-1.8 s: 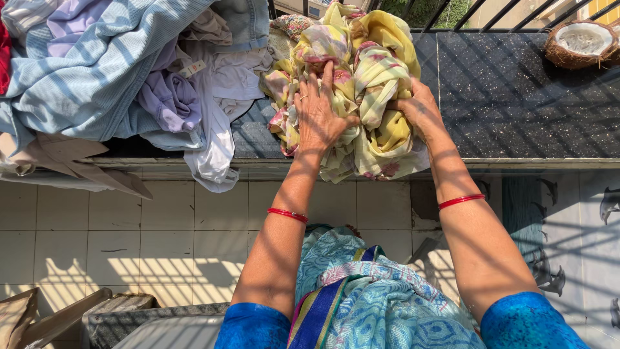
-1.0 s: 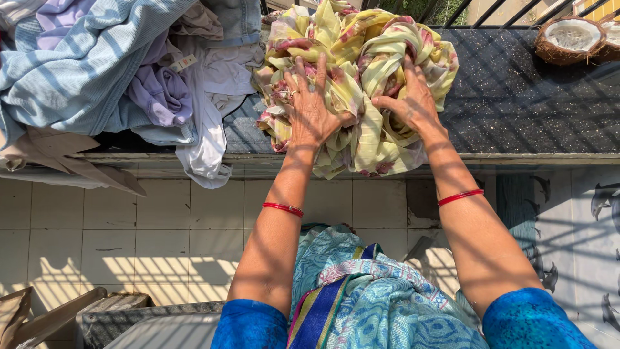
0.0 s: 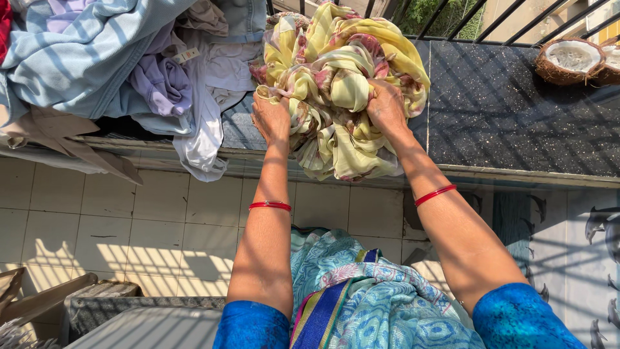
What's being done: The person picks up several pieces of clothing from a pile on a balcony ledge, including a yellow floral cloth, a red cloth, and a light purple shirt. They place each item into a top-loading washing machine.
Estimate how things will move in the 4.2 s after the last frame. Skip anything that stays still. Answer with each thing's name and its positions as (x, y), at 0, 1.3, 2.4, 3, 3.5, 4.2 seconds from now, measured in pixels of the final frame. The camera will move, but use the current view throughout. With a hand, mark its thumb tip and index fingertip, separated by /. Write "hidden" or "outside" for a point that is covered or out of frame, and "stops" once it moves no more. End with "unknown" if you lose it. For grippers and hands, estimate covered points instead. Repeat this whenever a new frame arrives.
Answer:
yellow floral cloth: (341, 87) (340, 88) (260, 111) (184, 176) (85, 274) outside
left hand: (286, 98)/(266, 92) (345, 93)/(324, 83) (277, 130)/(247, 107) (212, 188)/(178, 168) (120, 280)/(76, 269) outside/(14, 343)
right hand: (369, 93)/(362, 78) (346, 110)/(342, 93) (284, 146)/(270, 97) (222, 207)/(193, 161) (143, 283)/(86, 258) outside

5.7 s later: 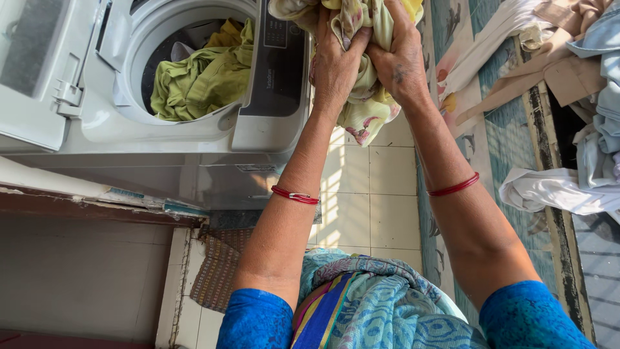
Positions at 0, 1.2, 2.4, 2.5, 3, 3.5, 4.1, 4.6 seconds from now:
yellow floral cloth: (360, 44) (210, 65) (229, 77) (228, 75) (216, 68) (195, 61) stops
left hand: (370, 27)/(350, 3) (217, 69)/(199, 35) (218, 84)/(222, 76) (219, 83)/(220, 63) (218, 50)/(196, 17) (202, 9)/(193, 1) outside outside
right hand: (365, 39)/outside (243, 53)/(223, 32) (248, 65)/(221, 57) (248, 67)/(215, 46) (208, 44)/(191, 18) (192, 3)/outside outside outside

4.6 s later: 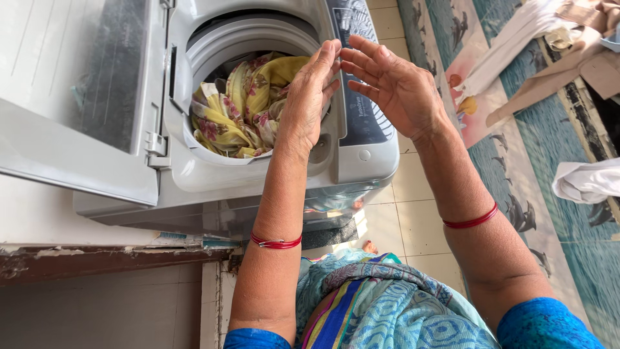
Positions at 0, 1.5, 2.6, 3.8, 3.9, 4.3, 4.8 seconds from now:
left hand: (322, 48)/(336, 44) (618, 100)/(595, 101) outside outside outside outside outside
right hand: (385, 49)/(354, 39) outside outside outside outside outside outside

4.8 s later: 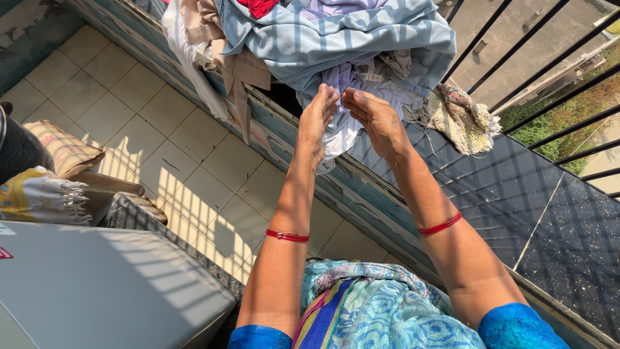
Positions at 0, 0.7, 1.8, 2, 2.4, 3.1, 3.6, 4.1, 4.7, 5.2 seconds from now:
red cloth: (258, 7) (258, 7) outside outside outside (325, 21) (345, 55) (332, 43) (368, 48) (364, 56)
left hand: (321, 88)/(331, 91) (282, 45)/(301, 49) (235, 22)/(253, 27) (235, 23)/(253, 28) (252, 20)/(260, 21) (331, 51)/(327, 39) (334, 81)/(326, 66) (322, 91)/(318, 77) (355, 70)/(355, 59) (423, 99)/(433, 86)
right hand: (360, 94)/(346, 92) (328, 49)/(313, 50) (265, 52)/(265, 35) (267, 48)/(268, 38) outside (383, 70)/(376, 62) (393, 129)/(402, 104) (363, 91)/(365, 56) (441, 75)/(432, 72) (424, 125)/(430, 102)

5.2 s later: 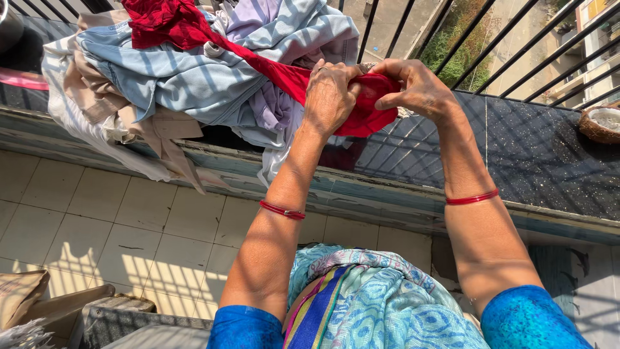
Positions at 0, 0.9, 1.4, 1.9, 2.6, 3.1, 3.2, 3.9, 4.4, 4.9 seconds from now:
red cloth: (289, 78) (327, 88) (298, 89) (329, 93) (316, 93) (320, 99) (316, 99) (315, 93) (329, 94) (316, 89)
left hand: (362, 83)/(364, 67) (313, 56)/(320, 51) (357, 98)/(353, 86) (319, 66)/(311, 66) (296, 59)/(302, 65) (312, 53)/(314, 55) (295, 53)/(299, 58) (293, 74)/(295, 65) (319, 82)/(317, 77) (302, 64)/(303, 60)
right hand: (378, 107)/(371, 83) (372, 106)/(361, 103) (385, 73)/(373, 74) (376, 73)/(366, 75) (369, 73)/(364, 72) (337, 91)/(333, 87) (347, 72)/(341, 72) (364, 55)/(357, 58) (368, 50)/(352, 49) (352, 86)/(335, 60)

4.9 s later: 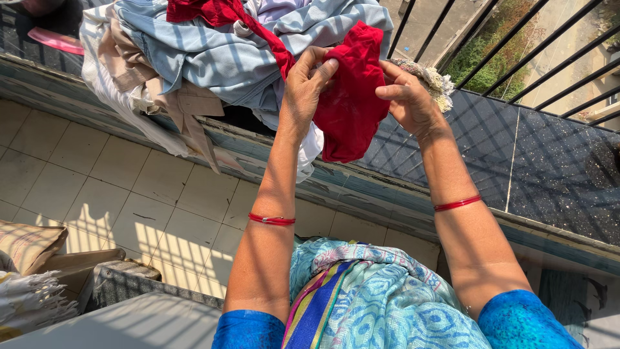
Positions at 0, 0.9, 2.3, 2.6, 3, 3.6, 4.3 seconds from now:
red cloth: (344, 89) (331, 97) (337, 106) (335, 95) (346, 93) (350, 100) (336, 78)
left hand: (334, 62)/(336, 58) (323, 72)/(287, 19) (331, 69)/(337, 72) (305, 85)/(287, 81) (316, 78)/(305, 67) (323, 82)/(307, 66) (333, 68)/(326, 74)
right hand: (381, 91)/(367, 63) (350, 96)/(358, 40) (363, 84)/(357, 74) (391, 92)/(383, 90) (418, 107)/(412, 106) (430, 102)/(408, 99) (375, 104)/(371, 91)

